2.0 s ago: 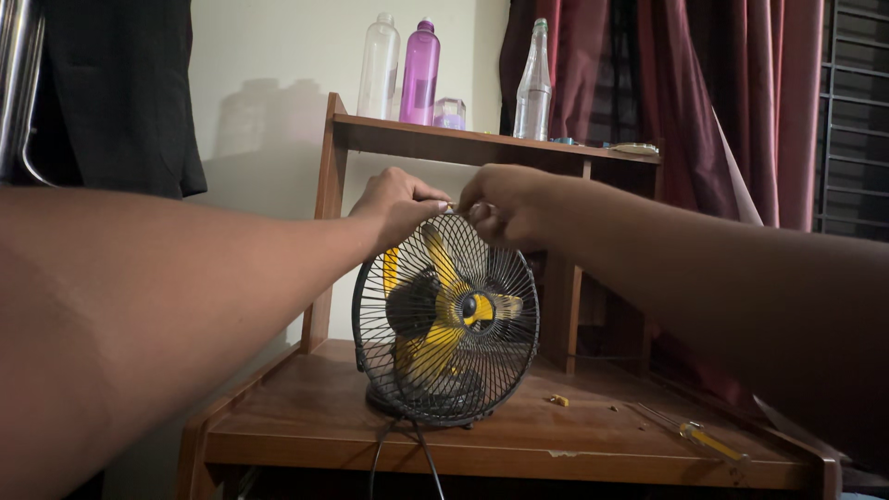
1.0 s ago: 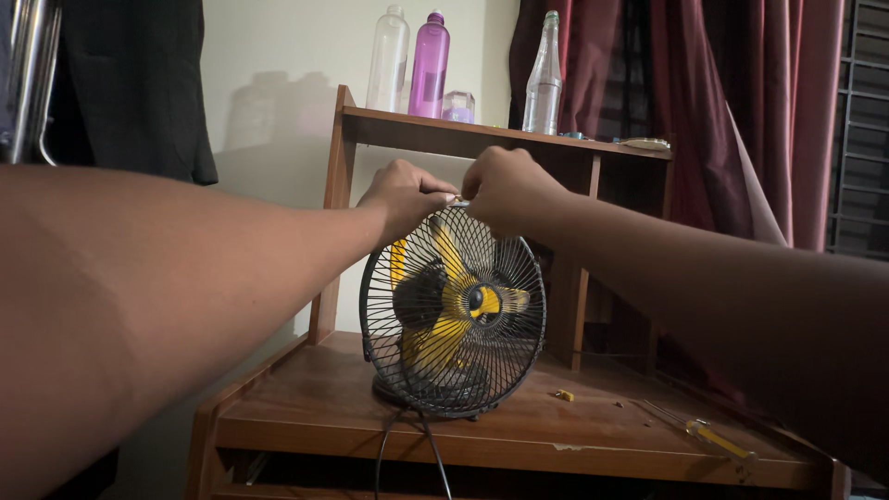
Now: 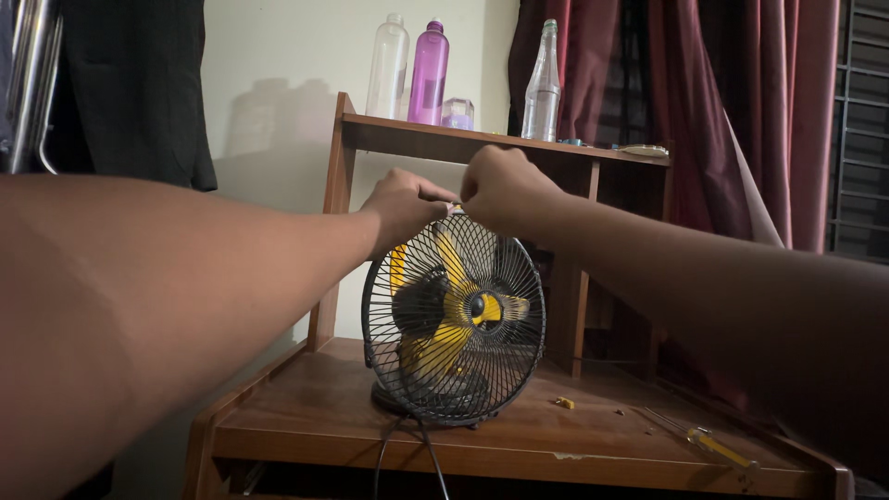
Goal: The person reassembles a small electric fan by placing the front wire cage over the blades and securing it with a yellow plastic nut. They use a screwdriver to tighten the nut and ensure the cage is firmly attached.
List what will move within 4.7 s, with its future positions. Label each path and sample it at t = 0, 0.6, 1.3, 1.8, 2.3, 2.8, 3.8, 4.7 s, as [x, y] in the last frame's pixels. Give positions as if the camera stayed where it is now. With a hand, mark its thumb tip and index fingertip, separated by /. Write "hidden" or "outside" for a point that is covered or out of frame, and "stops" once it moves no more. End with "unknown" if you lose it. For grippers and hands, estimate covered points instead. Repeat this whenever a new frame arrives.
small black fan with yellow blades: [454, 312] [458, 313] [459, 315] [455, 313] [459, 312] [462, 314] [463, 292] [462, 270]
small clear-handled screwdriver: [475, 210] [477, 210] [476, 208] [479, 210] [481, 212] [544, 273] [546, 349] [558, 327]
left hand: [447, 211]/[456, 202] [455, 209]/[457, 201] [454, 213]/[455, 203] [452, 208]/[454, 203] [452, 210]/[458, 200] [429, 226]/[412, 258] [409, 342]/[411, 347] [456, 318]/[474, 331]
right hand: [475, 208]/[472, 207] [475, 203]/[478, 208] [489, 199]/[484, 210] [481, 218]/[480, 216] [486, 212]/[483, 226] [536, 275]/[547, 281] [521, 314]/[507, 335] [527, 285]/[529, 324]

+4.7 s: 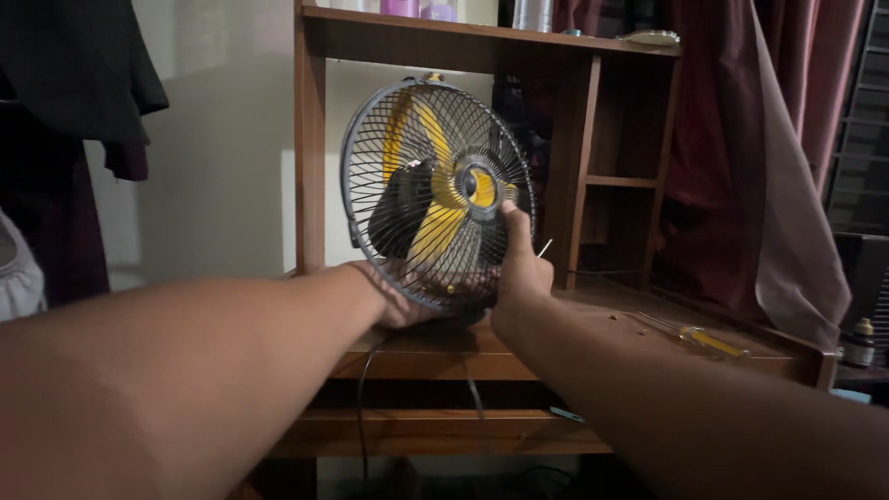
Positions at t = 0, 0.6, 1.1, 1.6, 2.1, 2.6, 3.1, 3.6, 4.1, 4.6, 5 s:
small clear-handled screwdriver: [543, 251] [547, 243] [538, 238] [541, 245] [534, 241] [533, 242] [533, 230] [520, 248] [520, 255] stops
left hand: [436, 252]/[456, 264] [455, 259]/[469, 264] [431, 271]/[418, 272] [442, 284]/[436, 262] [456, 301]/[463, 279] [458, 268]/[459, 271] [453, 263]/[426, 300] [448, 259]/[423, 292] [449, 258]/[419, 310] [449, 259]/[404, 311] [451, 267]/[441, 275]
right hand: [509, 206]/[514, 253] [512, 196]/[518, 247] [501, 184]/[491, 230] [504, 185]/[496, 236] [499, 186]/[492, 238] [502, 188]/[497, 244] [535, 236]/[518, 251] [520, 241]/[497, 255] [505, 233]/[492, 272] [537, 245]/[512, 272] [542, 248]/[528, 287]

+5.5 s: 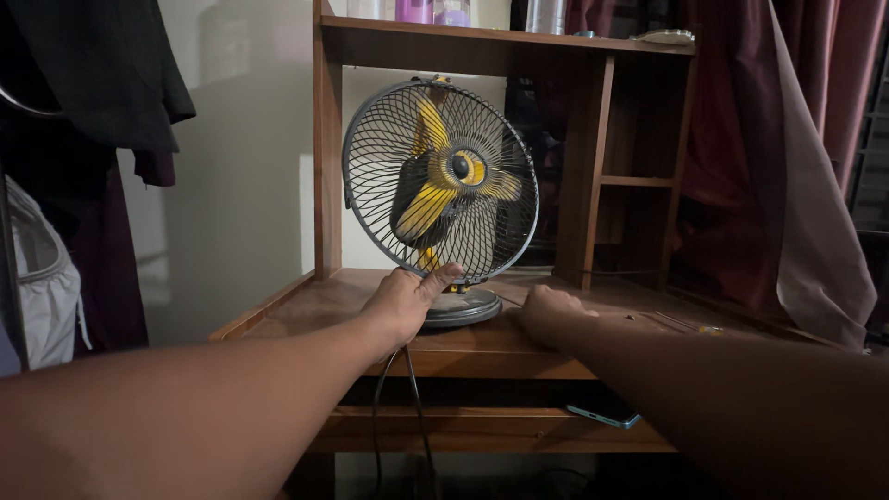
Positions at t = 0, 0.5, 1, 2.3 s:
small clear-handled screwdriver: [517, 303] [541, 300] [521, 281] [499, 321]
right hand: [502, 310]/[527, 324] [539, 312]/[556, 310] [514, 284]/[509, 284] [479, 283]/[479, 285]

